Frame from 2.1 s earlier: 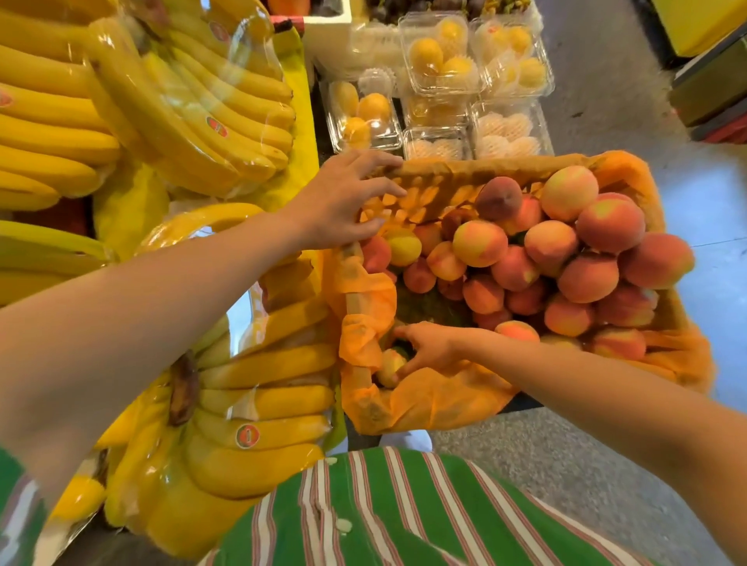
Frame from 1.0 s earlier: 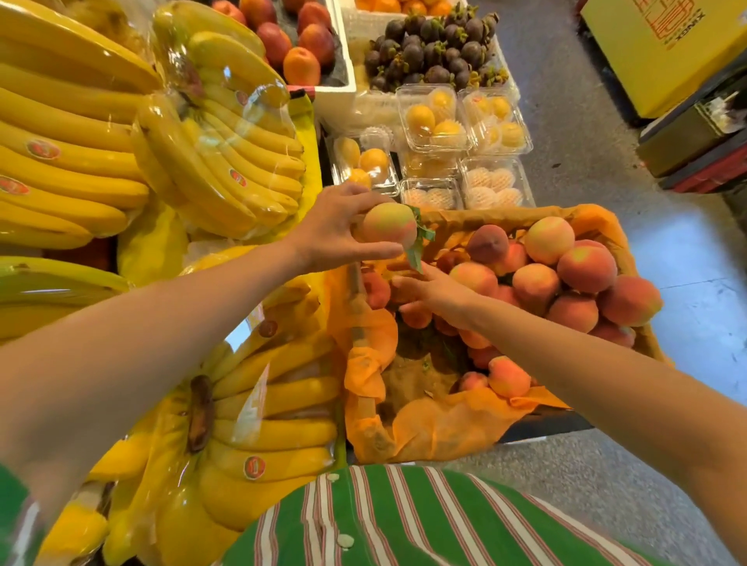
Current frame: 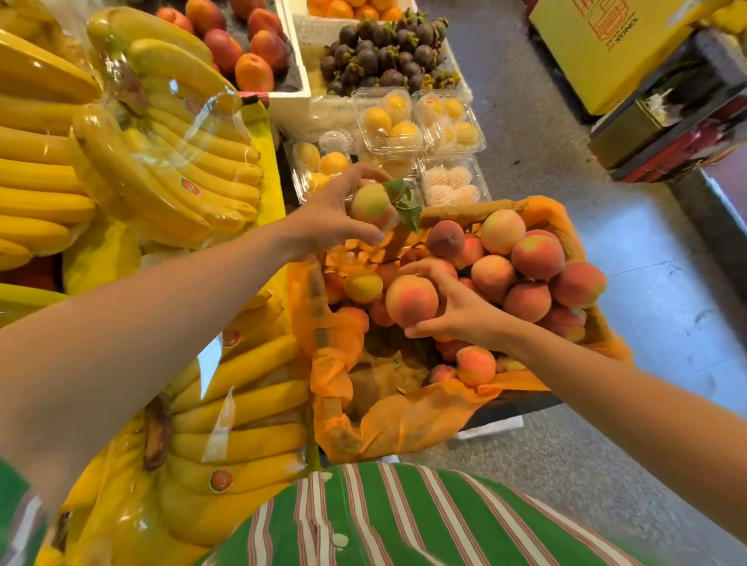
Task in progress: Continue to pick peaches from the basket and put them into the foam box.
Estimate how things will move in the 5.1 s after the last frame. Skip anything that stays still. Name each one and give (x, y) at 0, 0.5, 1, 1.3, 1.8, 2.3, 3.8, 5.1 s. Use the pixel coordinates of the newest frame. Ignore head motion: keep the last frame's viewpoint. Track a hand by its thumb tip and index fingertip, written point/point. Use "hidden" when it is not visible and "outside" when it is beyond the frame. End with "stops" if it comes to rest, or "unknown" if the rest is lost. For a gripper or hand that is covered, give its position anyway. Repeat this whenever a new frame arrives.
pale peach with green leaf: (370, 203) (406, 251) (405, 339) (404, 360) (412, 379) stops
yellow and pink peach: (411, 300) (447, 315) (447, 365) (456, 364) (463, 372) (429, 366) (437, 362) (437, 362)
small red peach: (351, 320) (351, 320) (351, 320) (351, 320) (351, 320) (351, 320) (369, 339) (384, 313)
left hand: (384, 242)/(388, 187) (417, 274)/(436, 239) (397, 361)/(422, 328) (391, 376)/(415, 347) (399, 387)/(419, 367) (381, 256)/(383, 258) (355, 252)/(369, 218) (333, 322)/(331, 320)
right hand: (404, 331)/(401, 275) (447, 323)/(434, 284) (440, 378)/(434, 344) (451, 371)/(443, 341) (464, 378)/(449, 348) (429, 372)/(411, 348) (368, 344)/(369, 324) (391, 307)/(377, 299)

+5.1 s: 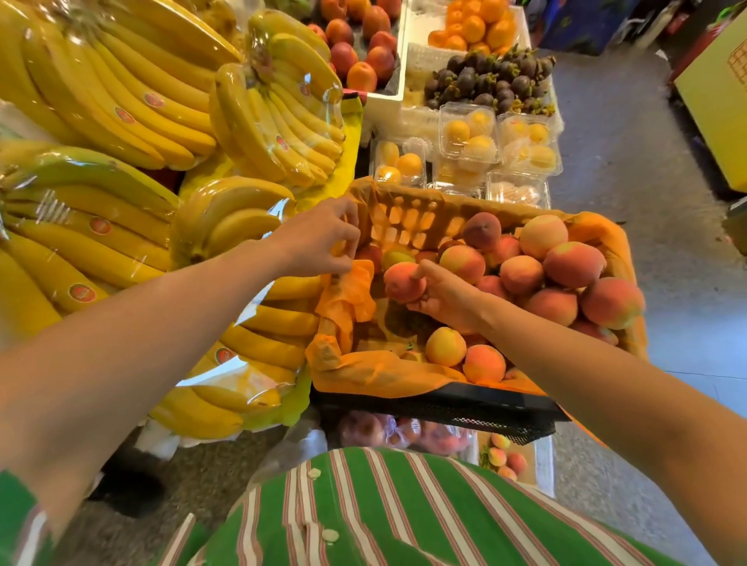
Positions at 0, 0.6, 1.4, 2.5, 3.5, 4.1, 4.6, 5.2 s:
small red peach: (404, 281) (422, 281) (363, 207) (369, 240) (397, 284) (360, 352) stops
small yellow and red peach: (397, 258) (394, 257) (391, 257) (391, 329) (375, 325) stops
left hand: (351, 263)/(349, 260) (422, 313)/(437, 252) (371, 217)/(372, 210) (375, 259)/(382, 230) (372, 281)/(376, 266) (361, 274)/(356, 273) (365, 256)/(366, 246) (365, 256)/(362, 241)
right hand: (410, 274)/(403, 271) (427, 277)/(407, 272) (389, 272)/(399, 262) (387, 337)/(388, 315) (389, 275)/(391, 280) (367, 350)/(362, 330) (376, 254)/(383, 254) (362, 264)/(383, 264)

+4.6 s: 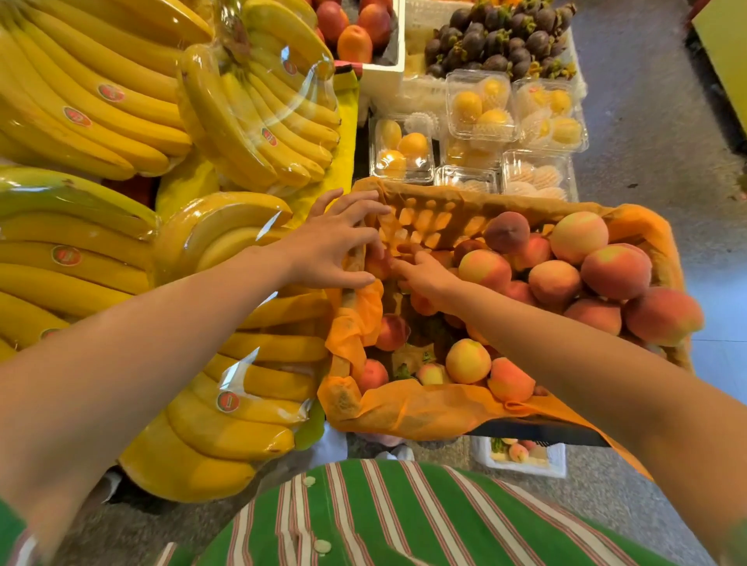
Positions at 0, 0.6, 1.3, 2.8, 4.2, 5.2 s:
small pink peach: (378, 264) (382, 272) (393, 292) (399, 303) stops
large red peach: (662, 315) (662, 315) (662, 315) (657, 315) (472, 358) (426, 355)
red peach with yellow patch: (615, 271) (615, 271) (615, 271) (617, 272) (428, 337) hidden
left hand: (379, 277)/(377, 260) (378, 275)/(372, 254) (376, 279)/(385, 212) (577, 279)/(611, 250) (418, 352)/(443, 321) (413, 273)/(417, 270)
right hand: (386, 260)/(393, 257) (370, 269)/(392, 265) (394, 310)/(390, 270) (633, 346)/(649, 290) (466, 374)/(473, 329) (423, 372)/(424, 325)

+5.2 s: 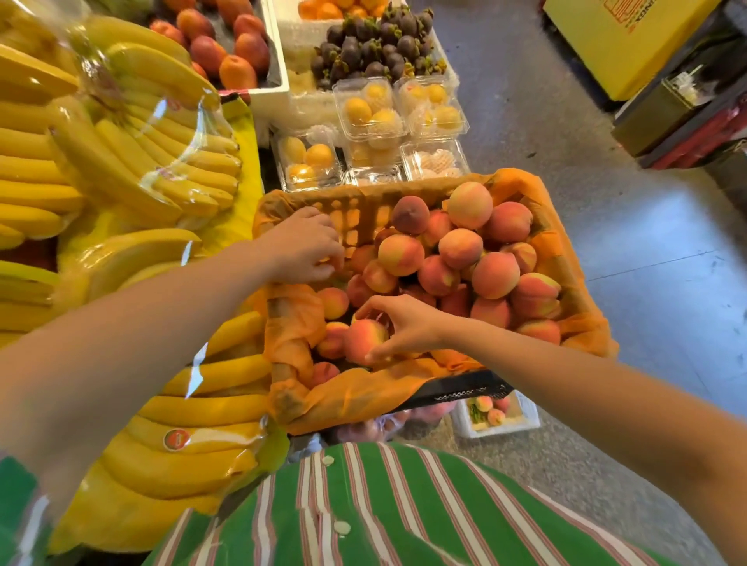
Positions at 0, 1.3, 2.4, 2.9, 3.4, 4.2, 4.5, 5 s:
large red peach: (365, 341) (354, 360) stops
dark red peach: (410, 215) (418, 218) (353, 299) (350, 319) (343, 309) stops
pink-red peach: (495, 274) (492, 274) (394, 329) (382, 331) (387, 307) stops
pink and cream peach: (460, 249) (460, 249) (460, 249) (460, 249) (460, 247) (336, 256) (319, 270) (309, 272)
left hand: (335, 269)/(340, 267) (417, 235)/(435, 204) (341, 315)/(355, 290) (346, 320)/(368, 306) (396, 247)/(405, 218) (311, 207)/(323, 186) (297, 208)/(316, 185) (299, 206)/(318, 181)
right hand: (367, 358)/(359, 315) (473, 289)/(485, 252) (389, 349)/(388, 300) (379, 346)/(374, 306) (455, 265)/(464, 229) (334, 272)/(332, 239) (322, 270)/(338, 262) (337, 267)/(333, 255)

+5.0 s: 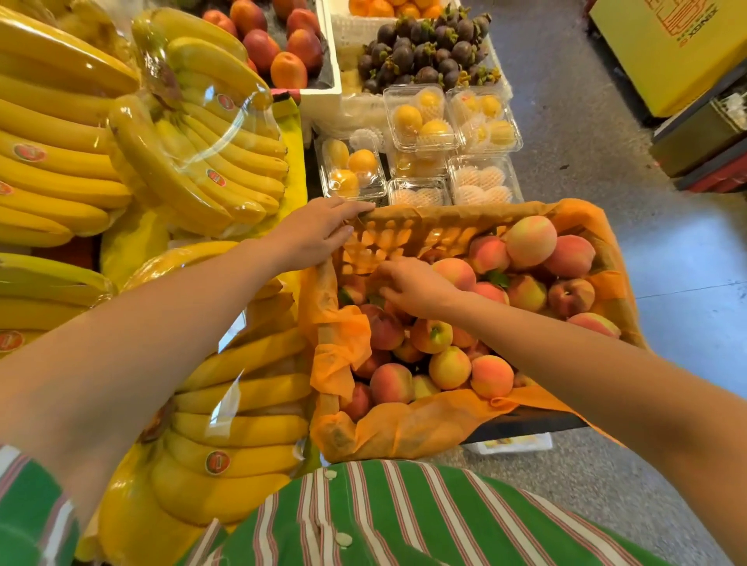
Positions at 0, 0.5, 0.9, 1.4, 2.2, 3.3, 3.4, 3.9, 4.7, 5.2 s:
red and yellow peach: (453, 275) (428, 272) (375, 287) (379, 284) (379, 284) hidden hidden hidden hidden hidden
pale cream peach: (530, 242) (530, 242) (530, 242) (530, 242) (420, 279) hidden hidden hidden hidden hidden
red-orange peach: (489, 253) (489, 253) (489, 253) (489, 253) (489, 253) (490, 257) (490, 260) (474, 272) (387, 307) (394, 295)
mottled red peach: (571, 296) (571, 296) (571, 296) (571, 296) (571, 296) (558, 299) (562, 298) (555, 295) (429, 357) (422, 376)
left hand: (352, 224)/(373, 199) (355, 225)/(373, 200) (356, 226)/(373, 199) (374, 220)/(385, 197) (380, 229)/(394, 197) (476, 282)/(503, 249) (482, 275)/(513, 244) (468, 258)/(485, 248) (373, 322)/(399, 299) (397, 303)/(416, 281)
right hand: (382, 288)/(378, 274) (416, 294)/(427, 252) (374, 307)/(374, 267) (415, 261)/(412, 247) (409, 303)/(416, 255) (538, 314)/(546, 281) (558, 319)/(563, 283) (563, 303)/(569, 287) (431, 368)/(429, 336) (424, 381)/(415, 350)

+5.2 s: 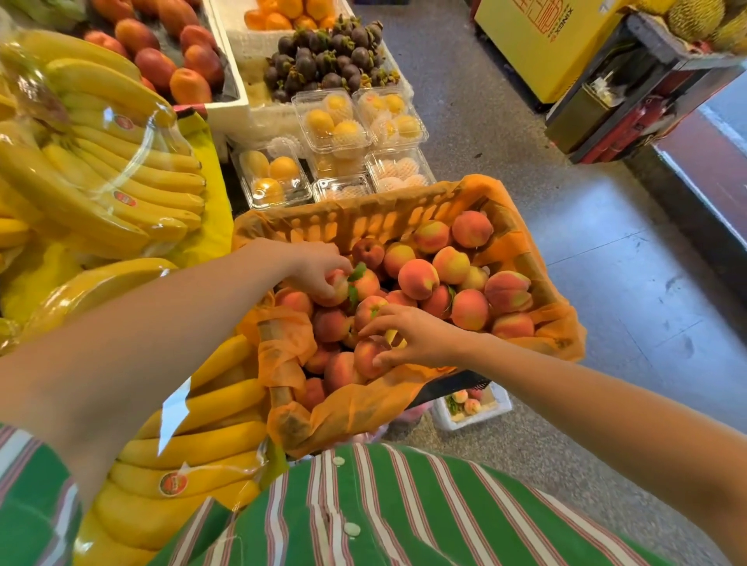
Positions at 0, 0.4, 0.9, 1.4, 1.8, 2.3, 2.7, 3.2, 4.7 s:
creased red and green peach: (508, 292) (502, 288) (496, 283) (436, 332) (413, 359) stops
pointed red peach: (418, 279) (418, 279) (421, 280) (420, 279) (398, 257) (396, 275) (395, 275) (395, 275) (434, 264)
round red peach: (472, 229) (472, 229) (472, 229) (472, 229) (472, 229) (470, 226) (467, 234) (424, 316) (419, 318)
left hand: (336, 292)/(351, 270) (392, 280)/(403, 258) (415, 299)/(429, 263) (412, 300)/(433, 263) (389, 278)/(406, 243) (399, 292)/(409, 257) (399, 292)/(408, 256) (395, 290)/(408, 252) (419, 317)/(427, 289)
right hand: (372, 358)/(361, 333) (456, 290)/(459, 261) (494, 304)/(495, 273) (432, 353)/(426, 315) (419, 366)/(411, 336) (461, 247)/(473, 210) (460, 253)/(475, 225) (420, 334)/(415, 296) (460, 332)/(461, 293)

